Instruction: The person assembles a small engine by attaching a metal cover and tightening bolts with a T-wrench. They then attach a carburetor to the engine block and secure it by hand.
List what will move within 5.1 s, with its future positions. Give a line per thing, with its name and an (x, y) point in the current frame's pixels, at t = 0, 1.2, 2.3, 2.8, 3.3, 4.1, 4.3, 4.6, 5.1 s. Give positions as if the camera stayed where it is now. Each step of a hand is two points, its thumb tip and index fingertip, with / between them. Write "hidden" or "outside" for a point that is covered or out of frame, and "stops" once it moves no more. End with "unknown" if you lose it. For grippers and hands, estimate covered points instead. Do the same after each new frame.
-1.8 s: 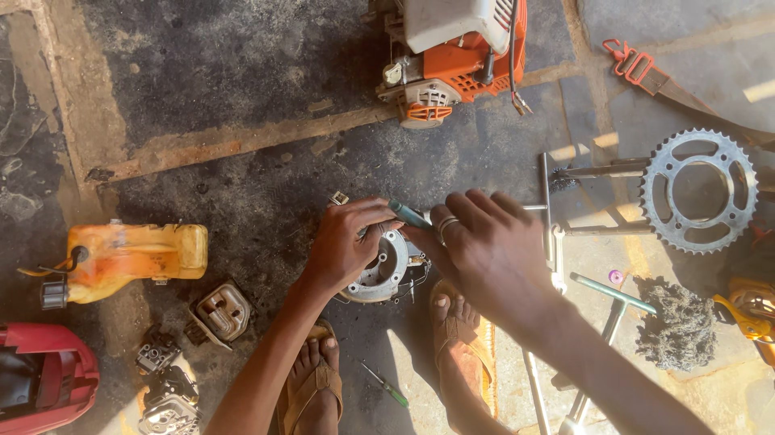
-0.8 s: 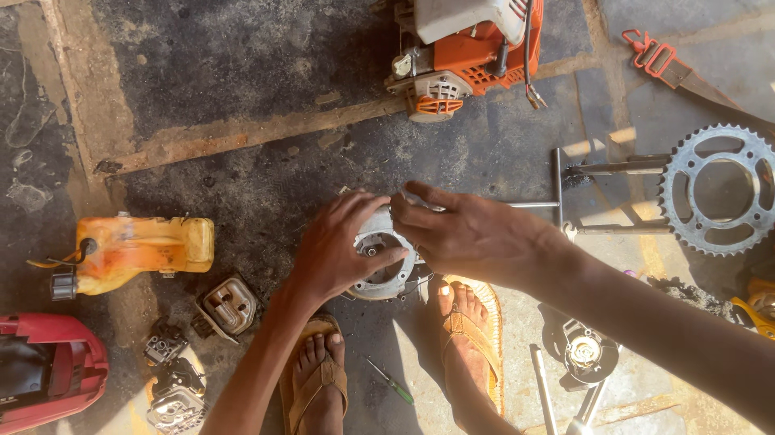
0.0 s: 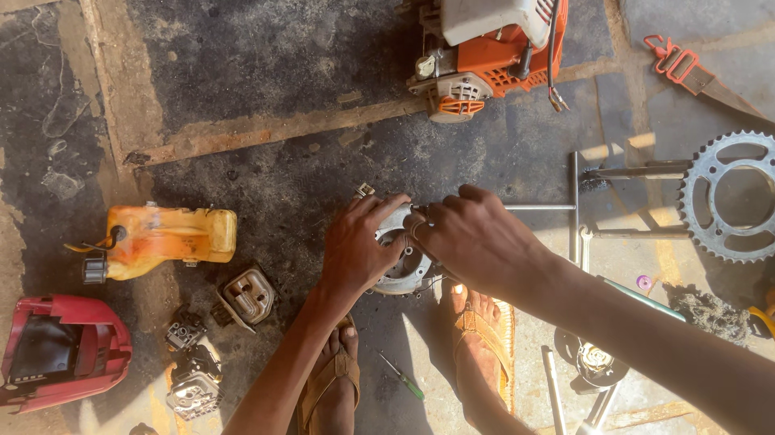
small engine block with silver metal cover: (398, 249) (399, 265) (409, 254) (418, 248) (398, 247) (393, 246) (386, 247) (381, 248) (384, 242)
T-wrench with dark teal handle: (418, 213) (419, 231) (424, 224) (464, 221) (433, 264) (390, 262) (391, 252) (384, 260) (393, 262)
left hand: (411, 236)/(405, 194) (415, 256)/(407, 218) (424, 245)/(416, 207) (429, 249)/(411, 190) (370, 264)/(363, 232) (351, 246)/(356, 235) (353, 253)/(359, 235) (375, 251)/(373, 245) (378, 256)/(379, 242)
right hand: (438, 234)/(424, 231) (406, 291)/(404, 303) (417, 284)/(417, 268) (458, 228)/(445, 214) (430, 273)/(419, 245) (399, 264)/(377, 248) (388, 265)/(379, 231) (347, 263)/(356, 222) (399, 275)/(412, 260)

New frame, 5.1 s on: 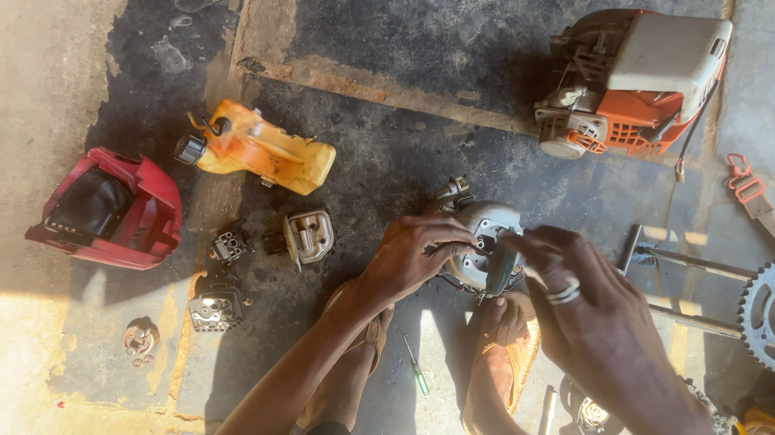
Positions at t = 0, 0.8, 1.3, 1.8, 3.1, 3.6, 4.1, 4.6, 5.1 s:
T-wrench with dark teal handle: (499, 265) (512, 257) (514, 269) (514, 258) (505, 271) (511, 261) (510, 266) (510, 269) (510, 263)
right hand: (528, 276)/(538, 267) (560, 279)/(527, 249) (535, 276)/(548, 261) (523, 269)/(532, 262) (508, 283)/(521, 261) (515, 281)/(529, 273) (526, 275)/(527, 264) (537, 261)/(527, 241) (517, 277)/(509, 256)

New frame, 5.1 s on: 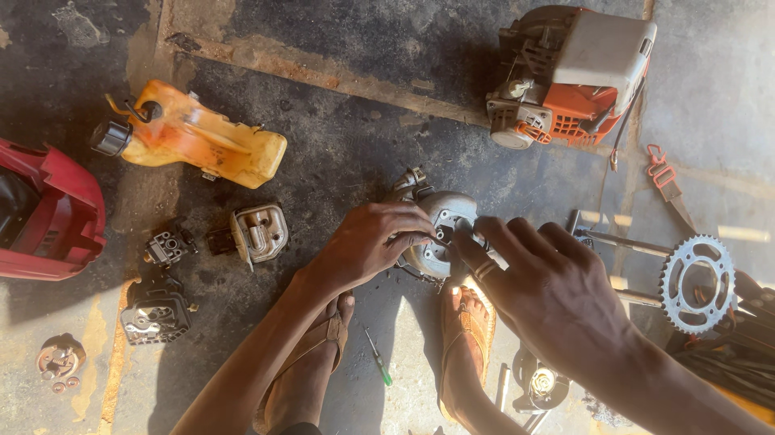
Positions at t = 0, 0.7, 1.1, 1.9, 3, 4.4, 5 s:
T-wrench with dark teal handle: (460, 249) (459, 251) (460, 256) (457, 251) (454, 261) (438, 242) (430, 247)
left hand: (421, 242)/(432, 232) (420, 243)/(428, 231) (422, 242)/(429, 231) (420, 242)/(428, 231) (416, 243)/(429, 230) (423, 291)/(410, 183) (421, 287)/(411, 188)
right hand: (472, 264)/(464, 244) (483, 254)/(481, 253) (479, 253)/(481, 246) (476, 269)/(477, 270) (481, 269)/(473, 249) (480, 258)/(462, 252) (439, 277)/(440, 261)

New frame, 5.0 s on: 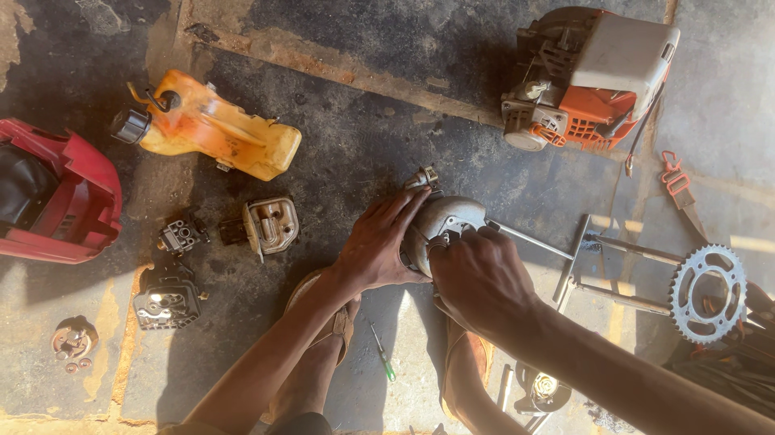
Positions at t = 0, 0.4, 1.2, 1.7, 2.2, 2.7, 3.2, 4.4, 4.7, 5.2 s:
small engine block with silver metal cover: (443, 233) (445, 233) (444, 228) (448, 231) (451, 231) (452, 225) (452, 218) (451, 229) stops
T-wrench with dark teal handle: (440, 245) (425, 259) (432, 261) (442, 253) (449, 263) (456, 234) (530, 277) (540, 304) (536, 304) (532, 305)
left hand: (429, 284)/(422, 187) (424, 288)/(422, 187) (433, 278)/(412, 199) (442, 284)/(424, 207) (448, 279)/(425, 211) (456, 276)/(423, 206) (457, 269)/(417, 194) (446, 277)/(415, 218) stops
right hand: (448, 275)/(449, 259) (433, 287)/(422, 275) (440, 263)/(441, 269) (446, 254)/(463, 271) (445, 262)/(457, 276) (470, 256)/(460, 250) (539, 303)/(528, 277) (539, 308)/(555, 285) (535, 308)/(551, 285) (533, 307)/(544, 288)

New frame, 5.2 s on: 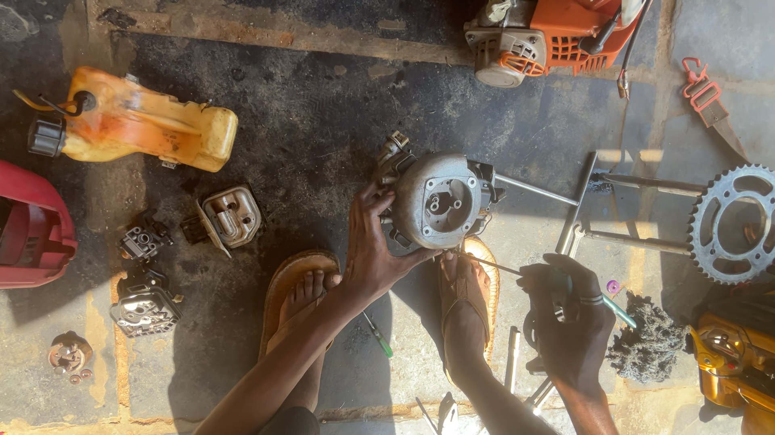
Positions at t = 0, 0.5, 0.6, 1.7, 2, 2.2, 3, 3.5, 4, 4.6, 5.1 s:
small engine block with silver metal cover: (436, 199) (432, 193) (431, 193) (432, 188) (433, 183) (432, 183) (435, 181) (438, 183) (433, 179) stops
T-wrench with dark teal handle: (533, 279) (517, 287) (522, 286) (523, 286) (523, 287) (516, 290) (517, 283) (525, 287) (523, 279) (521, 257) (527, 263)
left hand: (440, 253)/(392, 190) (475, 272)/(489, 265) (473, 268)/(486, 263) (454, 244)/(470, 257) (455, 252)/(468, 261) (456, 245)/(478, 256) (449, 239)/(469, 251) (460, 247)/(474, 256) (459, 247)/(451, 250) (458, 249)/(459, 247) (462, 247)/(466, 242)
right hand: (533, 281)/(548, 258) (520, 282)/(524, 271) (528, 286)/(532, 256) (542, 295)/(542, 293) (548, 298)/(543, 299) (527, 305)/(544, 289) (533, 291)/(548, 294) (541, 296)/(548, 286) (542, 293)/(541, 300) (547, 282)/(545, 283) (543, 279)/(549, 270)

